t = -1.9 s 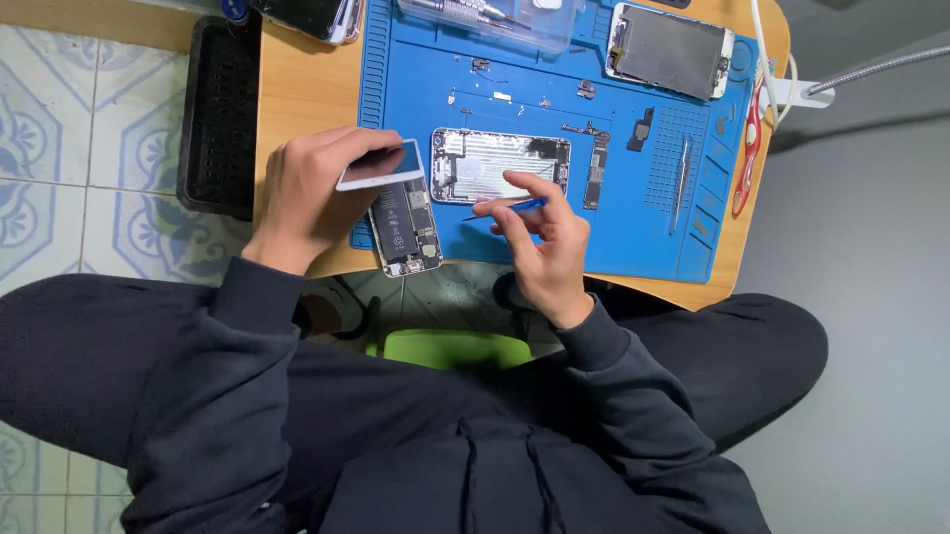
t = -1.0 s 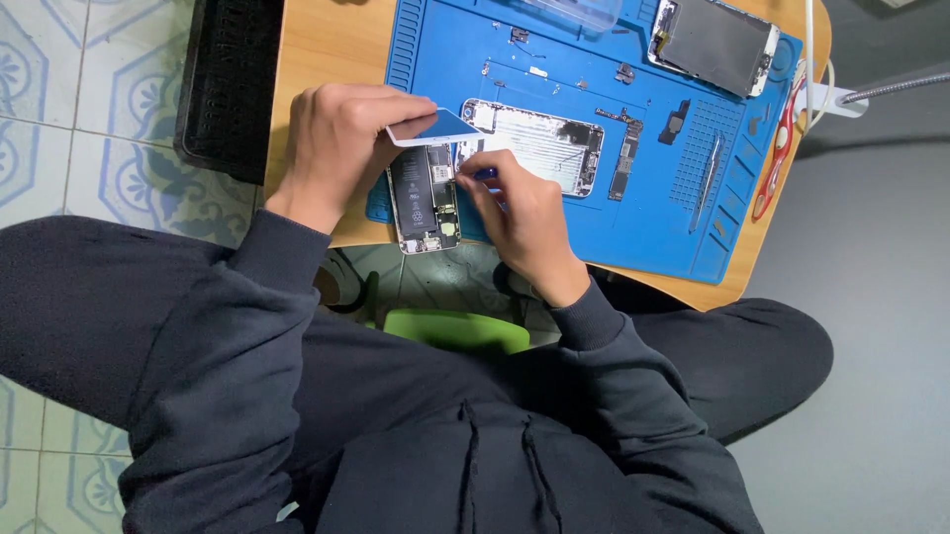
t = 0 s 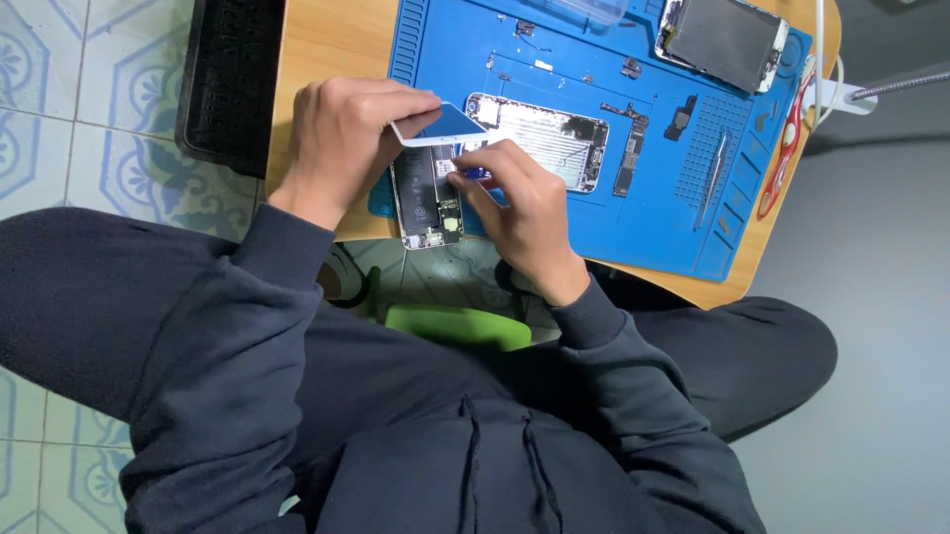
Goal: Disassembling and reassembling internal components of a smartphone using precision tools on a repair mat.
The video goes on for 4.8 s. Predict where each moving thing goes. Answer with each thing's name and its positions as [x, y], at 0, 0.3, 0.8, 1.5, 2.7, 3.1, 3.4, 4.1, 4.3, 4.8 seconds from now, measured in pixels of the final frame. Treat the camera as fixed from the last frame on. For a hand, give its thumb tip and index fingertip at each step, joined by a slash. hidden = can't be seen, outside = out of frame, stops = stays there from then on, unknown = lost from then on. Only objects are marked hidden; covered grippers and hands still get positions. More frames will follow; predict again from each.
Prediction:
white smartphone: [427, 185] [430, 184] [430, 185] [430, 185] [431, 184] [432, 185] [429, 186] [435, 172] stops
small blue screwdriver: [477, 175] [473, 177] [467, 177] [467, 175] [477, 170] [475, 165] [474, 166] [730, 213] [722, 167] [647, 83]
left hand: [428, 109]/[437, 104] [431, 107]/[440, 103] [429, 109]/[438, 104] [429, 109]/[441, 105] [430, 106]/[442, 102] [430, 110]/[442, 106] [431, 108]/[442, 106] [415, 123]/[441, 102] [402, 127]/[440, 108] [401, 129]/[442, 108]
right hand: [457, 180]/[458, 161] [456, 175]/[463, 150] [463, 178]/[462, 156] [461, 175]/[463, 162] [458, 175]/[474, 175] [457, 176]/[471, 174] [460, 175]/[468, 169] [739, 197]/[745, 213] [734, 191]/[744, 190] [657, 111]/[669, 92]

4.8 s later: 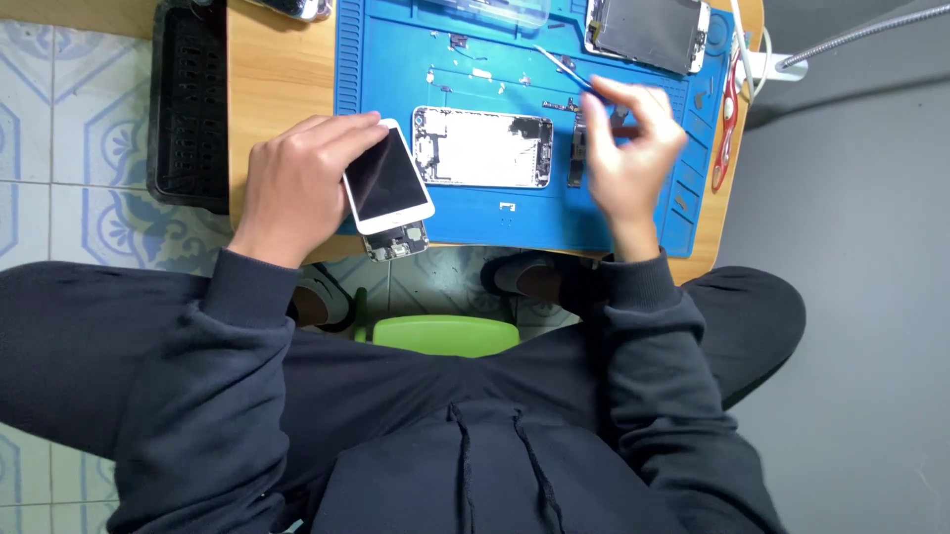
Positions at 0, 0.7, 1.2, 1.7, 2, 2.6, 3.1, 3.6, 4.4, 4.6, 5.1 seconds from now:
white smartphone: [386, 184] [382, 195] [381, 192] [382, 192] [386, 195] [387, 199] [382, 198] [381, 202] [381, 201] [380, 206] [392, 216]
small blue screwdriver: [572, 74] hidden hidden hidden hidden hidden hidden hidden hidden hidden outside
left hand: [349, 153]/[384, 127] [377, 146]/[386, 123] [374, 135]/[380, 116] [370, 157]/[382, 148] [361, 165]/[390, 155] [351, 187]/[360, 149] [368, 174]/[356, 143] [372, 163]/[360, 143] [377, 156]/[361, 133] [377, 166]/[355, 143] [369, 151]/[380, 151]
right hand: [586, 98]/[593, 79] outside [490, 16]/outside [405, 253]/[391, 224] [416, 259]/[395, 241] [418, 266]/[403, 254] [420, 263]/[398, 257] [409, 273]/[394, 263] [405, 266]/[393, 255] [408, 256]/[390, 244] [431, 277]/[402, 259]

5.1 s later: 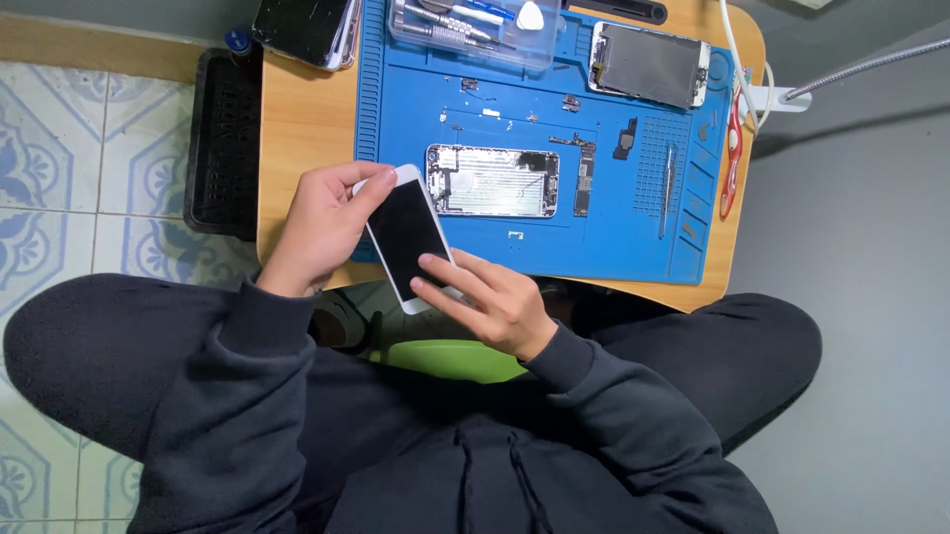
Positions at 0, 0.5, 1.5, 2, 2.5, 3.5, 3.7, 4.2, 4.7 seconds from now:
white smartphone: [407, 237] [502, 242] [512, 251] [529, 274] [530, 285] [540, 258] [508, 241] [483, 237] [476, 338]
left hand: [387, 176]/[397, 176] [445, 206]/[445, 214] [482, 198]/[490, 173] [528, 281]/[530, 271] [527, 292]/[532, 275] [540, 278]/[503, 185] [469, 216]/[453, 163] [476, 196]/[477, 178] [544, 315]/[547, 319]
right hand: [443, 297]/[416, 279] [526, 239]/[519, 243] [531, 266]/[517, 253] [538, 282]/[543, 271] [546, 287]/[546, 277] [532, 269]/[537, 264] [524, 276]/[522, 251] [497, 299]/[499, 283] [481, 330]/[490, 314]

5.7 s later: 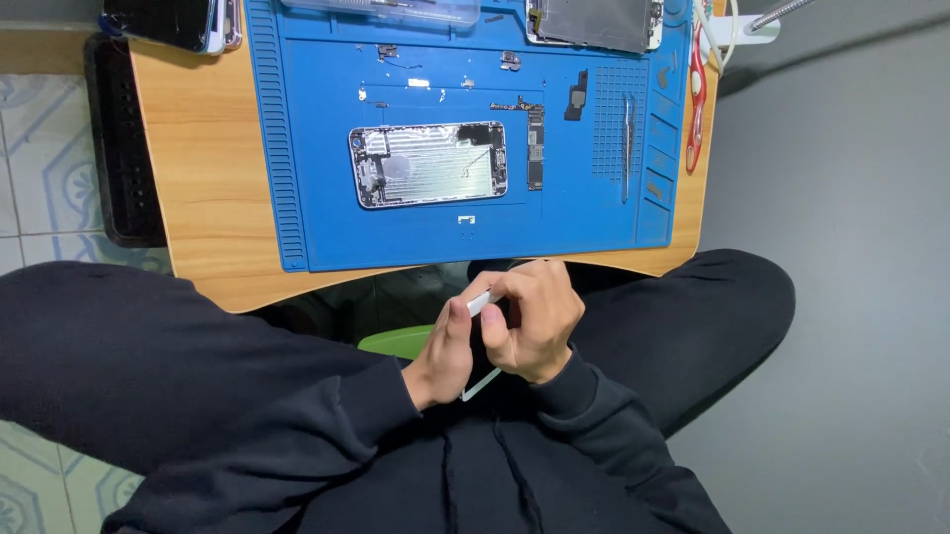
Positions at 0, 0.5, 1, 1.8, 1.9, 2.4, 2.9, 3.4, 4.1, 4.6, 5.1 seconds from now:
white smartphone: [482, 349] [485, 348] [486, 363] [487, 369] [487, 370] [487, 373] [487, 376] [489, 380] [491, 428] stops
left hand: [446, 300]/[526, 298] [461, 287]/[519, 311] [455, 291]/[518, 304] [454, 294]/[507, 291] [452, 292]/[509, 291] [454, 294]/[506, 323] [456, 297]/[504, 310] [454, 310]/[491, 328] [460, 363]/[503, 365] [458, 364]/[493, 380] [458, 365]/[494, 380]
right hand: [481, 313]/[490, 294] [481, 304]/[494, 299] [474, 309]/[488, 309] [463, 307]/[481, 311] [462, 311]/[479, 312] [467, 316]/[480, 319] [469, 314]/[481, 316] [469, 320]/[478, 320] [478, 370]/[490, 376] [480, 375]/[488, 379] [479, 379]/[486, 377]

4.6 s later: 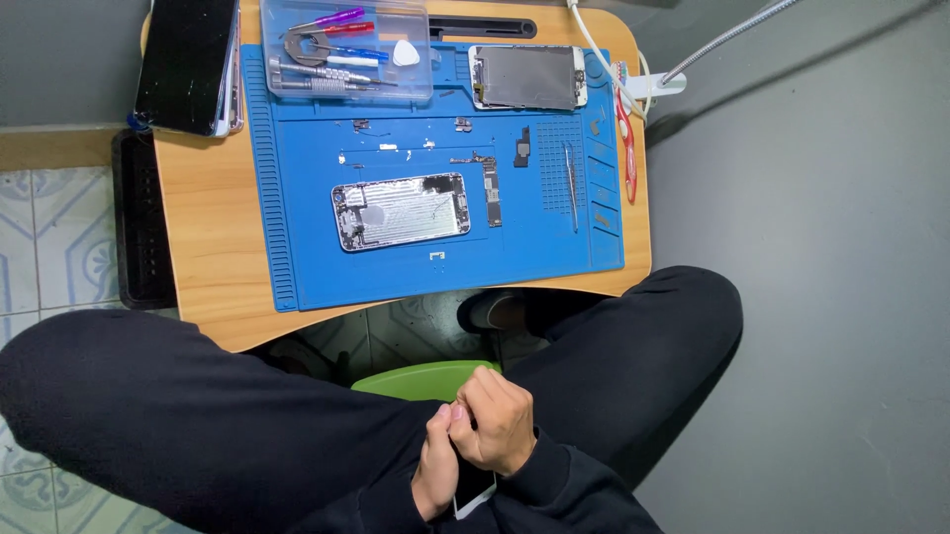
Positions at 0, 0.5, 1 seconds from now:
left hand: [441, 407]/[476, 420] [441, 407]/[477, 420] [441, 408]/[484, 401]

